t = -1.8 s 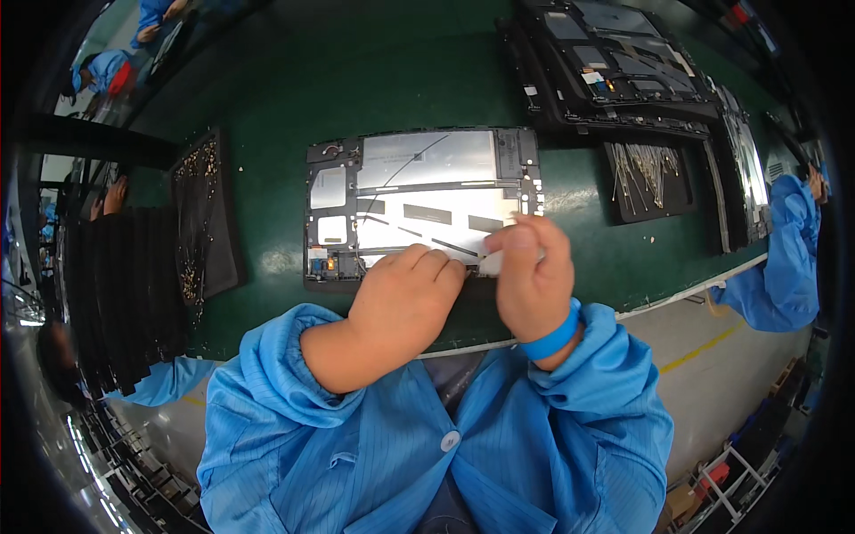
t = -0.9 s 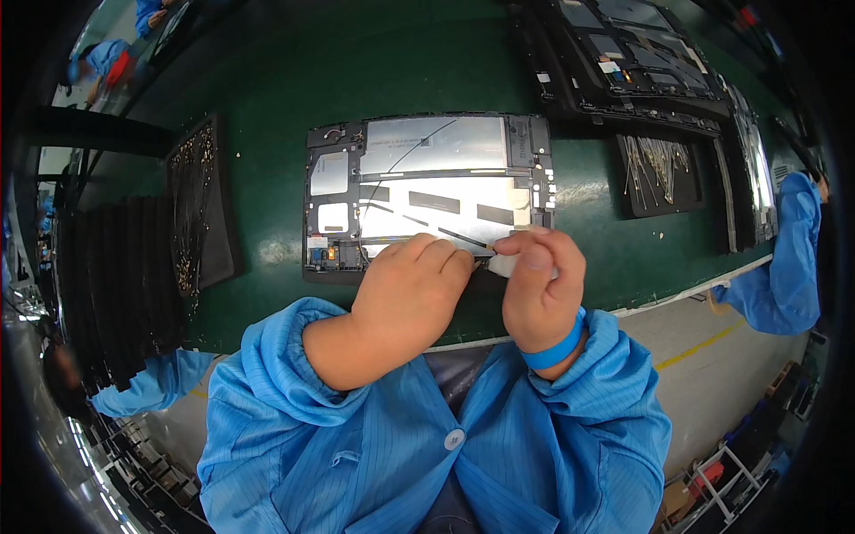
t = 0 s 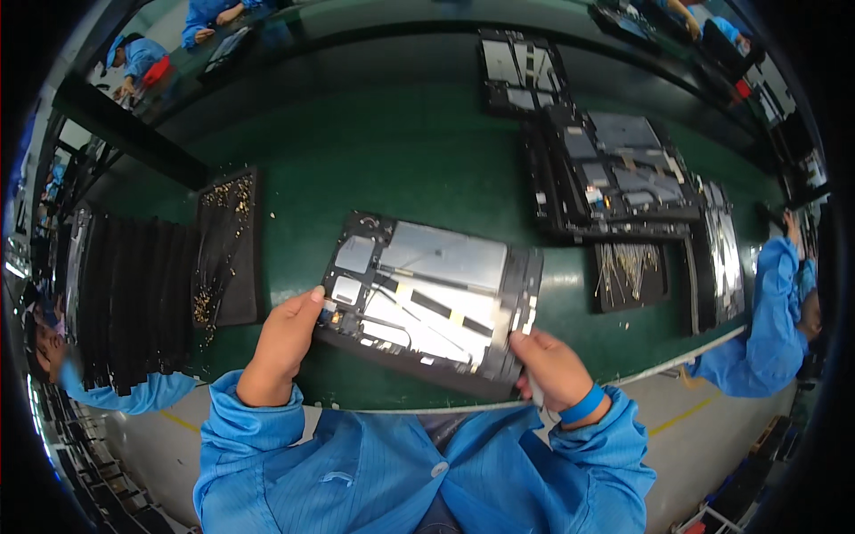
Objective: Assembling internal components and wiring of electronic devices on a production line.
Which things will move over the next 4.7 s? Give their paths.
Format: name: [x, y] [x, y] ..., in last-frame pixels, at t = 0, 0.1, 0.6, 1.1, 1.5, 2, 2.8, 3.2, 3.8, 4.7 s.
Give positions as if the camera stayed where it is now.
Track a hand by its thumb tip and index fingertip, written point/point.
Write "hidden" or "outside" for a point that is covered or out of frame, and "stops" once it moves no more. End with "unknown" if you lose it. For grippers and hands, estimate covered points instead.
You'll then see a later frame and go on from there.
open tablet chassis on black foam pad: [427, 296] [417, 291] [373, 189] [254, 96] [254, 96] [254, 96] [254, 96] [254, 96] [254, 96] hidden
open tablet chassis on black foam pad: [521, 73] [521, 73] [521, 73] [521, 73] [521, 73] [521, 73] [521, 73] [428, 76] [399, 233] [438, 247]
white tape-wrapped pressing tool: [534, 387] [519, 388] [467, 359] [467, 361] [465, 343] [454, 337] [462, 356] [461, 371] [457, 376] [455, 345]
left hand: [315, 292]/[331, 292] [291, 284]/[311, 280] [381, 251]/[392, 250] [413, 196]/[416, 206] [413, 239]/[402, 225] [387, 268]/[376, 261] [395, 203]/[388, 210] [374, 89]/[384, 104] [316, 203]/[325, 200] [274, 261]/[272, 255]
right hand: [515, 336]/[504, 348] [501, 335]/[489, 354] [445, 308]/[441, 306] [437, 311]/[437, 307] [445, 316]/[448, 305] [432, 324]/[437, 299] [442, 340]/[438, 323] [441, 353]/[429, 348] [441, 386]/[429, 363] [447, 313]/[443, 302]

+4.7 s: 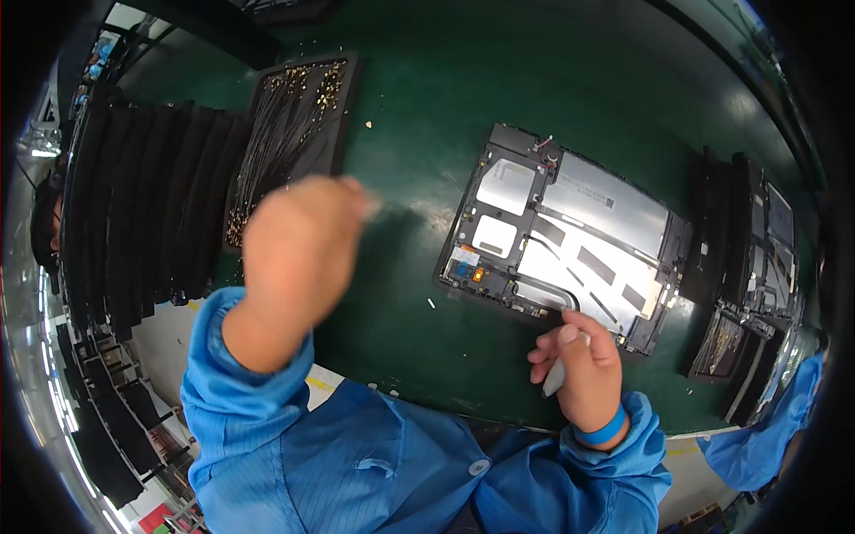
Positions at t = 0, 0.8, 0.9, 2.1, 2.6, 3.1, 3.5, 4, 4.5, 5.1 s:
white tape-wrapped pressing tool: [557, 372] [540, 404] [541, 404] [562, 314] [538, 334] [572, 287] [566, 297] [641, 351] [679, 381] [630, 452]
thin black antenna cable: hidden [422, 297] [423, 296] [412, 270] [403, 271] [439, 278] [474, 299] [509, 231] [475, 198] [475, 198]
left hand: [357, 206]/[356, 198] [497, 354]/[512, 341] [495, 353]/[511, 339] [489, 317]/[505, 300] [485, 317]/[497, 300] [419, 255]/[428, 263] [476, 330]/[477, 323] [443, 278]/[455, 302] [469, 324]/[468, 315] [558, 437]/[587, 433]
right hand: [563, 335]/[557, 312] [525, 356]/[500, 357] [525, 356]/[502, 356] [600, 325]/[609, 285] [508, 319]/[520, 306] [623, 253]/[601, 236] [612, 263]/[594, 236] [582, 265]/[576, 252] [684, 362]/[690, 361] [601, 459]/[599, 454]

